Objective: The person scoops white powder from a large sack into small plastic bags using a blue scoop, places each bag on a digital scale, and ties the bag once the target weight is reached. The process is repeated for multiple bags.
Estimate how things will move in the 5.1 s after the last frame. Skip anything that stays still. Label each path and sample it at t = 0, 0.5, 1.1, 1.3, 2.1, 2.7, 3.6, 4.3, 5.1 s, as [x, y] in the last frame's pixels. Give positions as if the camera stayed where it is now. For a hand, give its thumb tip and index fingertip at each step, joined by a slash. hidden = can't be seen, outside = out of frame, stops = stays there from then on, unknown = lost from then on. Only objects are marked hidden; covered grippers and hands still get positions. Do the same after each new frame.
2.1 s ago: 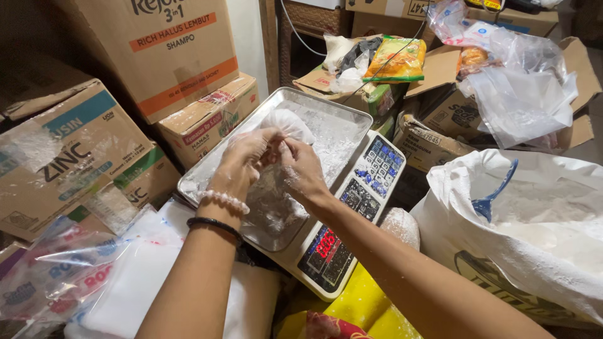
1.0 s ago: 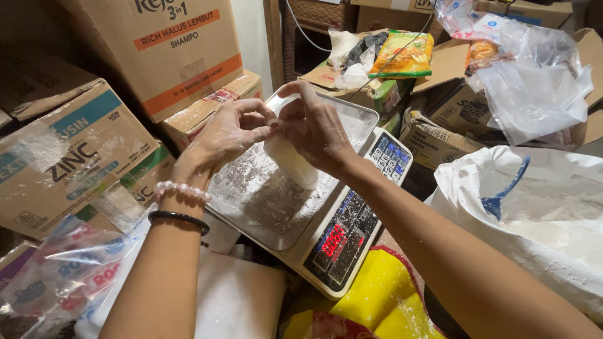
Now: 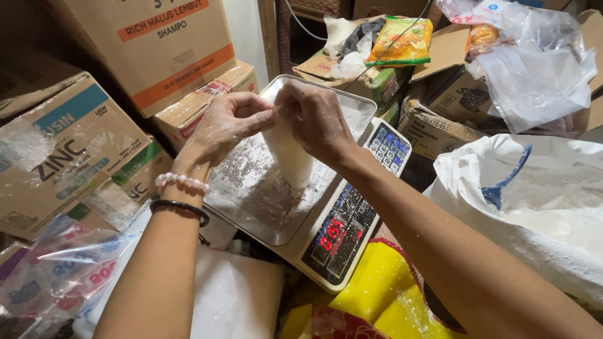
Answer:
filled bag of white powder: [288, 153] [288, 153] [289, 155] [290, 157] [285, 151] [289, 154] [294, 159] [285, 152] [388, 174]
left hand: [273, 118]/[274, 113] [276, 113]/[275, 110] [277, 111]/[279, 108] [277, 110]/[280, 108] [271, 96]/[271, 98] [273, 121]/[290, 98] [281, 117]/[292, 112] [249, 110]/[264, 116] [369, 115]/[387, 116]
right hand: [285, 101]/[281, 103] [285, 101]/[281, 100] [288, 101]/[287, 97] [290, 100]/[288, 99] [276, 107]/[289, 109] [274, 96]/[278, 97] [287, 82]/[289, 91] [315, 123]/[295, 138] [429, 157]/[393, 150]

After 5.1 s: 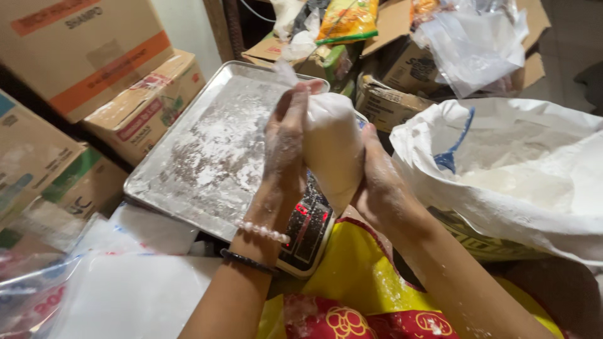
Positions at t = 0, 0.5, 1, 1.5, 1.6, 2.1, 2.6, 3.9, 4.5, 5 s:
filled bag of white powder: [333, 146] [434, 166] [596, 186] outside outside outside hidden hidden hidden hidden
left hand: [300, 87]/[321, 86] [438, 107]/[433, 102] outside outside outside outside outside [415, 109]/[432, 123] [225, 165]/[244, 163] [170, 237]/[185, 240]
right hand: [371, 123]/[337, 121] [475, 160]/[431, 150] outside/[566, 167] outside outside outside outside [524, 118]/[428, 117] [236, 183]/[227, 158] [227, 311]/[198, 311]

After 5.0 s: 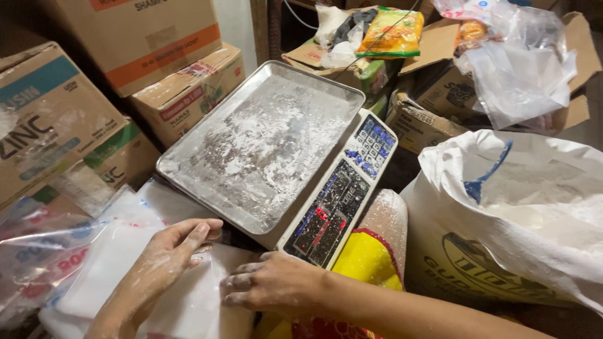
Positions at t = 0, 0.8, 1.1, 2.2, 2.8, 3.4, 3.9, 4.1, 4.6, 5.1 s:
clear plastic bag: [203, 297] [205, 302] [218, 298] [253, 157] [253, 155] [285, 145] [285, 132] [287, 133] [298, 150] [306, 131]
left hand: [207, 223]/[217, 228] [194, 245]/[204, 258] [172, 230]/[199, 255] [198, 238]/[207, 242] [262, 129]/[251, 158] [265, 130]/[264, 143] [247, 130]/[256, 133] [255, 131]/[264, 133] [282, 121]/[277, 137] [272, 124]/[282, 111]
right hand: [247, 305]/[220, 299] [228, 302]/[238, 293] [227, 275]/[212, 273] [302, 73]/[303, 74] [266, 163]/[265, 133] [329, 143]/[308, 119] [318, 129]/[318, 116] [316, 133]/[316, 125] [313, 129]/[306, 141] [331, 124]/[325, 126]

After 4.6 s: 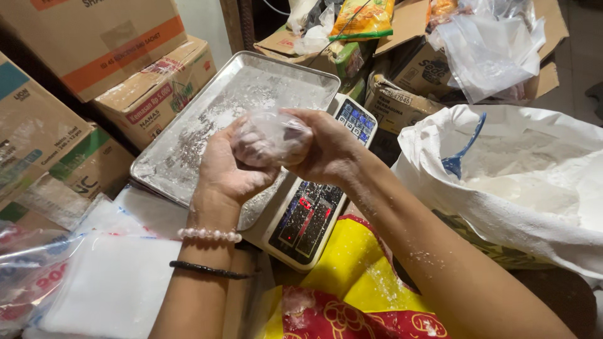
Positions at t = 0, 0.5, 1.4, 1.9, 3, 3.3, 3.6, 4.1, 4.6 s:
clear plastic bag: [271, 138] [277, 117] [304, 123] [324, 124] [390, 148] [395, 154] [402, 157] [432, 167] [449, 178]
blue scoop: [458, 157] [458, 157] [458, 157] [458, 157] [458, 157] [458, 157] [458, 157] [475, 161] [482, 189]
left hand: [252, 109]/[247, 126] [242, 113]/[251, 98] [259, 102]/[286, 106] [298, 83]/[332, 98] [385, 156]/[395, 131] [396, 161]/[396, 124] [393, 148]/[402, 126] [404, 158]/[420, 140] [428, 164]/[443, 140]
right hand: [286, 115]/[280, 128] [305, 109]/[298, 111] [329, 105]/[318, 111] [327, 120]/[327, 111] [389, 153]/[395, 133] [385, 182]/[401, 151] [405, 163]/[406, 152] [477, 131]/[489, 122] [508, 162]/[542, 140]

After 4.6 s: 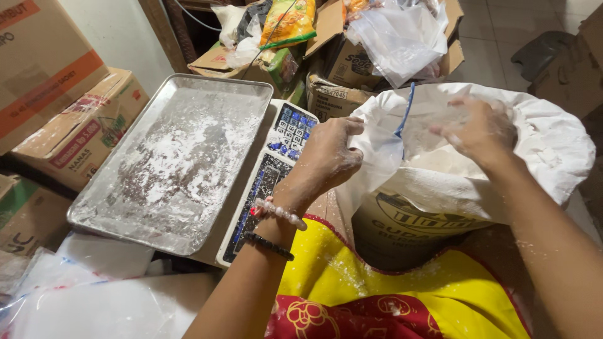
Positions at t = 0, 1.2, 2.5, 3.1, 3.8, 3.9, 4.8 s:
clear plastic bag: [372, 160] [404, 152] [442, 127] [438, 134] [434, 130] [435, 130] [437, 113]
translucent white plastic scoop: [448, 158] [470, 150] [579, 103] outside outside outside outside
left hand: [350, 152]/[361, 126] [386, 133]/[396, 114] [424, 103]/[432, 93] [433, 118]/[429, 118] [434, 126]/[426, 123] [435, 125]/[428, 122] [428, 109]/[420, 84]
right hand: [431, 133]/[456, 107] [434, 169]/[438, 139] [570, 85]/[548, 98] [524, 76]/[524, 77] [467, 81]/[485, 61] [465, 79]/[483, 57] [460, 64]/[474, 33]

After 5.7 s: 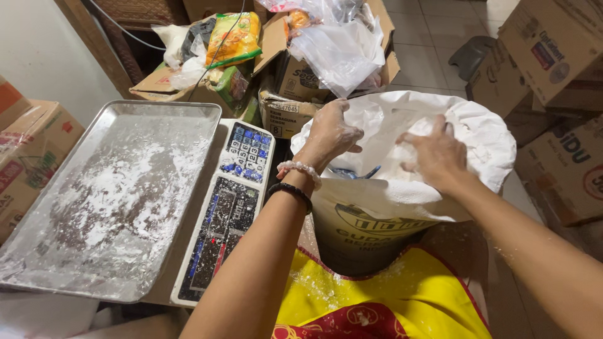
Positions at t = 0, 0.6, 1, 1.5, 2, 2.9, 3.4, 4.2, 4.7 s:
translucent white plastic scoop: [415, 155] [404, 166] [429, 148] [433, 104] [402, 101] [385, 92] [414, 105] [396, 163] [437, 122]
right hand: [401, 170]/[399, 144] [396, 158]/[399, 152] [450, 131]/[441, 125] [470, 73]/[454, 70] [395, 67]/[406, 62] [363, 78]/[380, 52] [418, 84]/[431, 74] [383, 161]/[386, 153] [462, 105]/[452, 107]

